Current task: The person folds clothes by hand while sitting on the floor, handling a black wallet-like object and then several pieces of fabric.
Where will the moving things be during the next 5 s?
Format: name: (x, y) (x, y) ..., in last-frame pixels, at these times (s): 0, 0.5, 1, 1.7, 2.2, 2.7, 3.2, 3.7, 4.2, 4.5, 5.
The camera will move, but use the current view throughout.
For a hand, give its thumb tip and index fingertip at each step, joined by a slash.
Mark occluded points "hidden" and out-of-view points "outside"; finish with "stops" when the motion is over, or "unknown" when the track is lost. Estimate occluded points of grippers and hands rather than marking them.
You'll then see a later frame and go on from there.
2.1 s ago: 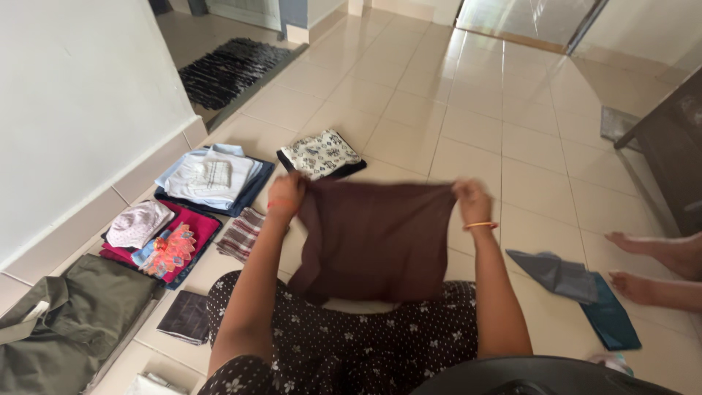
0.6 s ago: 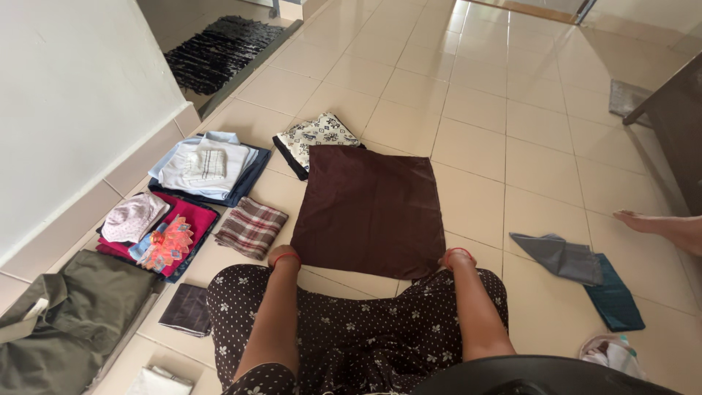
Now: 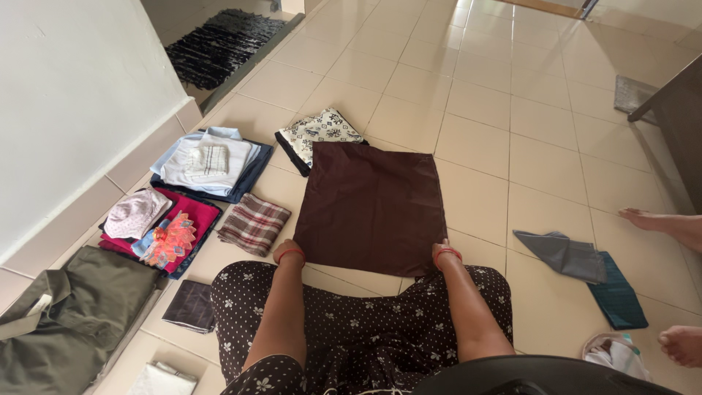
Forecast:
dark maroon cloth: (371, 208) (370, 208) (375, 208) (378, 214) (379, 212) (380, 217) (376, 224) (356, 222) (328, 208) (314, 211) (379, 172)
left hand: (296, 252)/(289, 246) (302, 245)/(294, 247) (355, 243)/(350, 237) (371, 252)/(370, 250) (371, 257)/(372, 249) (368, 263)/(376, 260) (371, 267)/(375, 260) (344, 172)/(345, 167) (293, 121)/(294, 114) (258, 124)/(254, 121) (294, 155)/(293, 156)
right hand: (436, 260)/(435, 250) (421, 255)/(418, 251) (384, 247)/(381, 244) (377, 251)/(375, 242) (377, 259)/(371, 242) (394, 255)/(384, 231) (392, 244)/(384, 225) (382, 226)/(386, 218) (373, 249)/(377, 241) (394, 237)/(400, 232) (470, 178)/(473, 173)

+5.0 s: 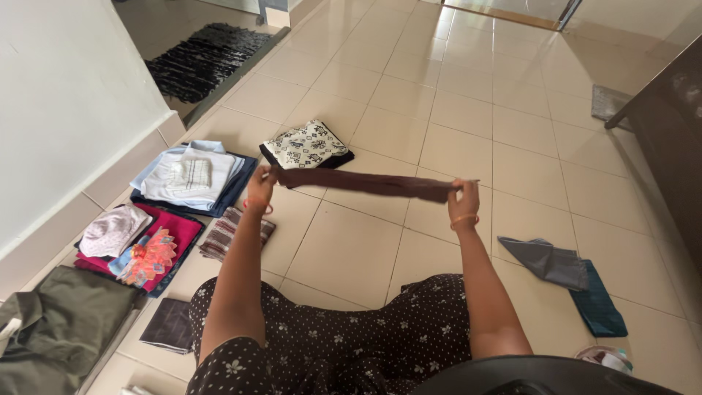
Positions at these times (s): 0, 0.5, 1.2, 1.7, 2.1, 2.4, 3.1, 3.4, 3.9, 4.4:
dark maroon cloth: (364, 183) (367, 240) (361, 237) stops
left hand: (277, 166)/(276, 167) (287, 257)/(286, 252) (336, 214)/(331, 199) (319, 210)/(313, 194) (319, 210)/(313, 193) (319, 209)/(313, 193) (319, 210)/(311, 193) (313, 208)/(299, 191) (351, 235)/(345, 220) (342, 236)/(330, 218)
right hand: (454, 189)/(457, 183) (447, 260)/(447, 258) (342, 218)/(350, 201) (390, 203)/(404, 188) (404, 199)/(425, 187) (335, 213)/(349, 196) (395, 200)/(413, 187) (410, 202)/(430, 190) (349, 234)/(359, 216) (390, 227)/(411, 220)

